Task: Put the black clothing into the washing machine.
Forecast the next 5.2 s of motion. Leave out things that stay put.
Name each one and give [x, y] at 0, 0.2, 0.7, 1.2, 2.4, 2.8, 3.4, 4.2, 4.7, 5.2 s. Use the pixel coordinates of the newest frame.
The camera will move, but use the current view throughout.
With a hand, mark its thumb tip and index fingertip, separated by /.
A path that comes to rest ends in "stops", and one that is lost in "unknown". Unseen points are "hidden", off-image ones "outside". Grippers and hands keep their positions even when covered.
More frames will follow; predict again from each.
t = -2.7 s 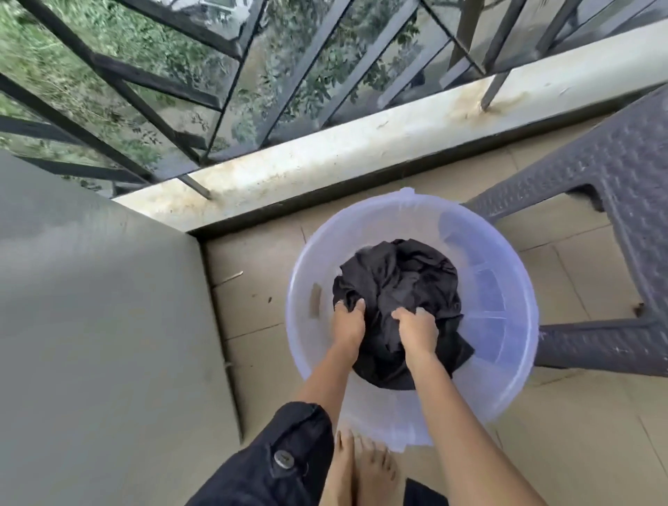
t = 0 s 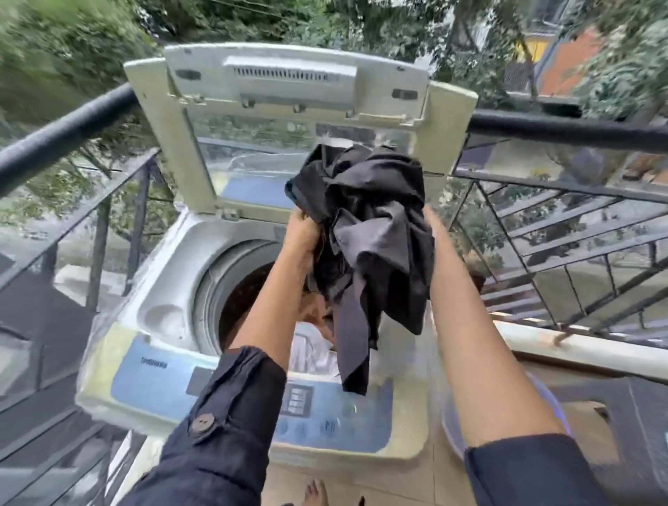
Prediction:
black garment: [365, 235] [321, 260] [299, 316] stops
dark charcoal garment: hidden hidden [494, 416] [494, 416] [494, 416] [485, 419] [491, 418] [628, 404] [561, 334] [473, 244]
left hand: [335, 207]/[334, 210] [281, 243]/[271, 236] [297, 279]/[280, 260] [386, 266]/[385, 257] [515, 383]/[504, 373] [470, 405]/[453, 404] [473, 396]/[469, 400] [616, 358]/[610, 364] unknown
right hand: [417, 204]/[399, 215] [357, 220]/[334, 228] [318, 281]/[328, 277] [411, 263]/[408, 261] [555, 402]/[552, 400] [492, 418]/[492, 420] [504, 422]/[496, 424] outside/[650, 377] unknown

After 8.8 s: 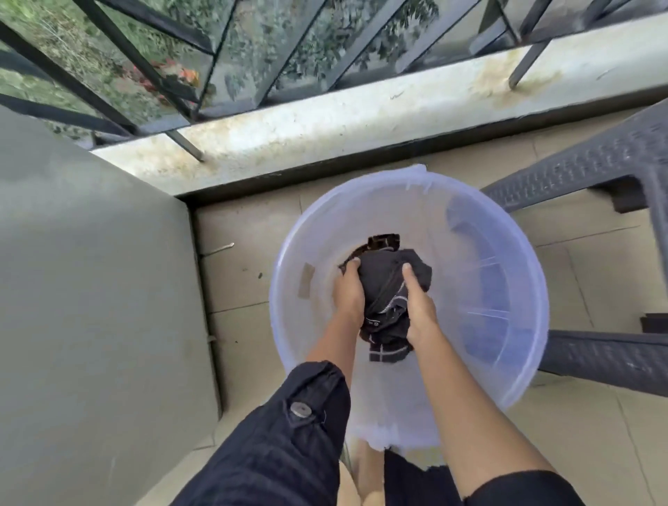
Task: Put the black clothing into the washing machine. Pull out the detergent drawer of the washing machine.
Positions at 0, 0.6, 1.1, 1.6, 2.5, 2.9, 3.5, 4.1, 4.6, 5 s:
black garment with white piping: [384, 295] [652, 269] hidden hidden hidden hidden hidden hidden hidden hidden

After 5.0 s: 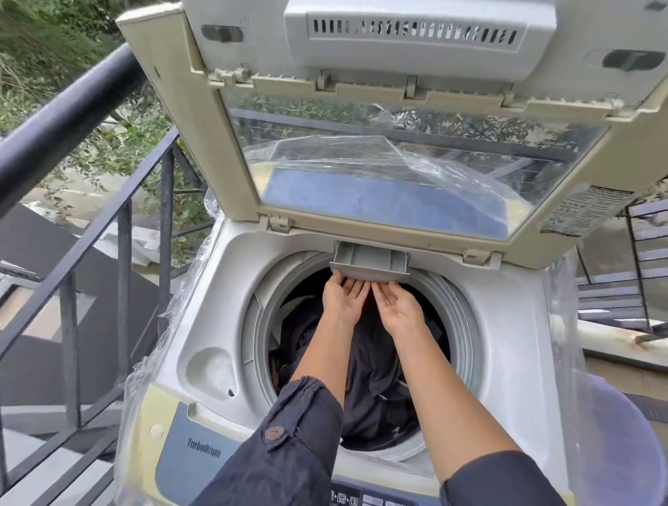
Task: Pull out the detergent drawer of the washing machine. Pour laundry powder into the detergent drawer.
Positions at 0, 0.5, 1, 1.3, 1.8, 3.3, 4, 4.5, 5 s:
teal laundry powder container: outside outside outside outside outside outside outside outside [615, 433]
small teal scoop: outside outside outside outside outside outside outside outside [584, 377]
left hand: [342, 269]/[352, 268] [359, 303]/[367, 297] [570, 313]/[586, 317] outside outside outside outside outside [555, 401]/[540, 389]
right hand: [385, 282]/[383, 277] [405, 296]/[399, 295] [601, 323]/[608, 330] outside outside outside outside outside [667, 457]/[653, 428]

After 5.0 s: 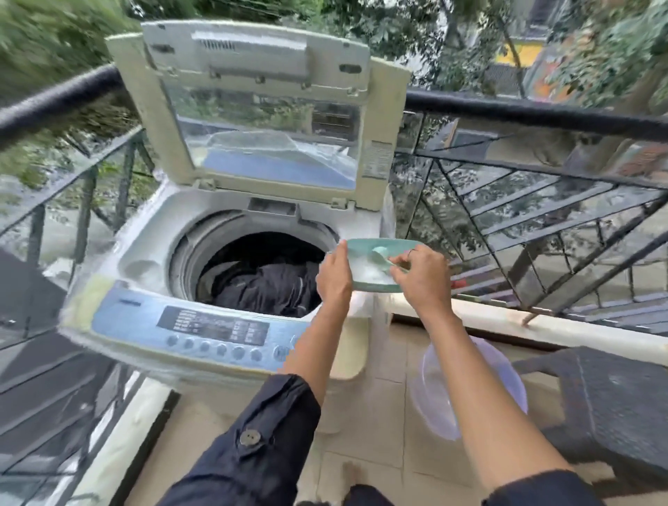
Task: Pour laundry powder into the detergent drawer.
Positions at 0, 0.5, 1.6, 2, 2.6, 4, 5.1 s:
teal laundry powder container: [380, 265] [311, 245] [271, 238] [266, 238] [267, 237] [268, 243] [348, 259]
small teal scoop: [385, 257] [306, 246] [269, 229] [270, 241] [265, 234] [287, 201] [635, 407]
left hand: [340, 241]/[348, 253] [280, 222]/[287, 236] [237, 206]/[246, 222] [238, 207]/[250, 220] [240, 207]/[254, 220] [248, 216]/[257, 227] [317, 223]/[324, 236]
right hand: [394, 264]/[395, 257] [310, 246]/[309, 244] [256, 224]/[256, 220] [258, 230]/[260, 230] [252, 226]/[251, 224] [275, 199]/[276, 198] [372, 241]/[373, 238]

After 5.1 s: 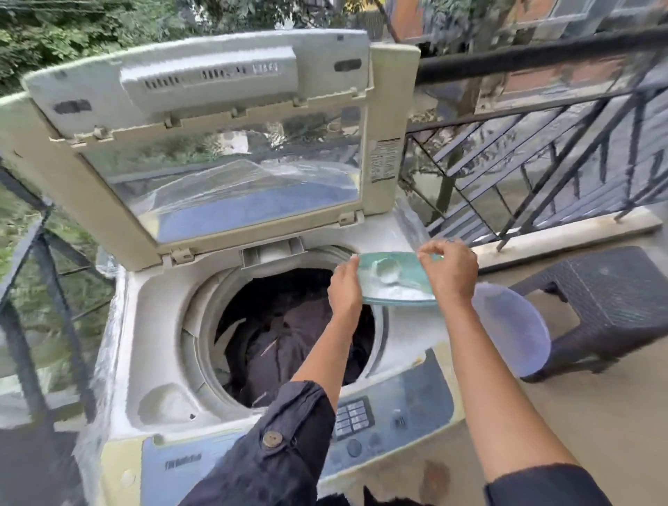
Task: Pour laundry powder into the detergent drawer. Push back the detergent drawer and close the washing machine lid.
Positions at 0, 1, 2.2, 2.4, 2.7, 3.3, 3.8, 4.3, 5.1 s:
teal laundry powder container: [397, 279] [602, 256] [655, 288] [642, 290] [629, 293] [635, 292] [635, 292] hidden hidden
left hand: [353, 255]/[359, 264] [564, 236]/[569, 246] [638, 261]/[642, 275] [616, 268]/[635, 276] [612, 270]/[617, 279] [622, 230]/[629, 249] [524, 215]/[512, 210] [348, 265]/[334, 257] [221, 272]/[239, 278]
right hand: [423, 252]/[420, 248] [667, 262]/[661, 259] outside outside outside/[664, 303] [655, 251]/[642, 257] [562, 224]/[551, 225] [410, 244]/[408, 250] [310, 270]/[302, 272]

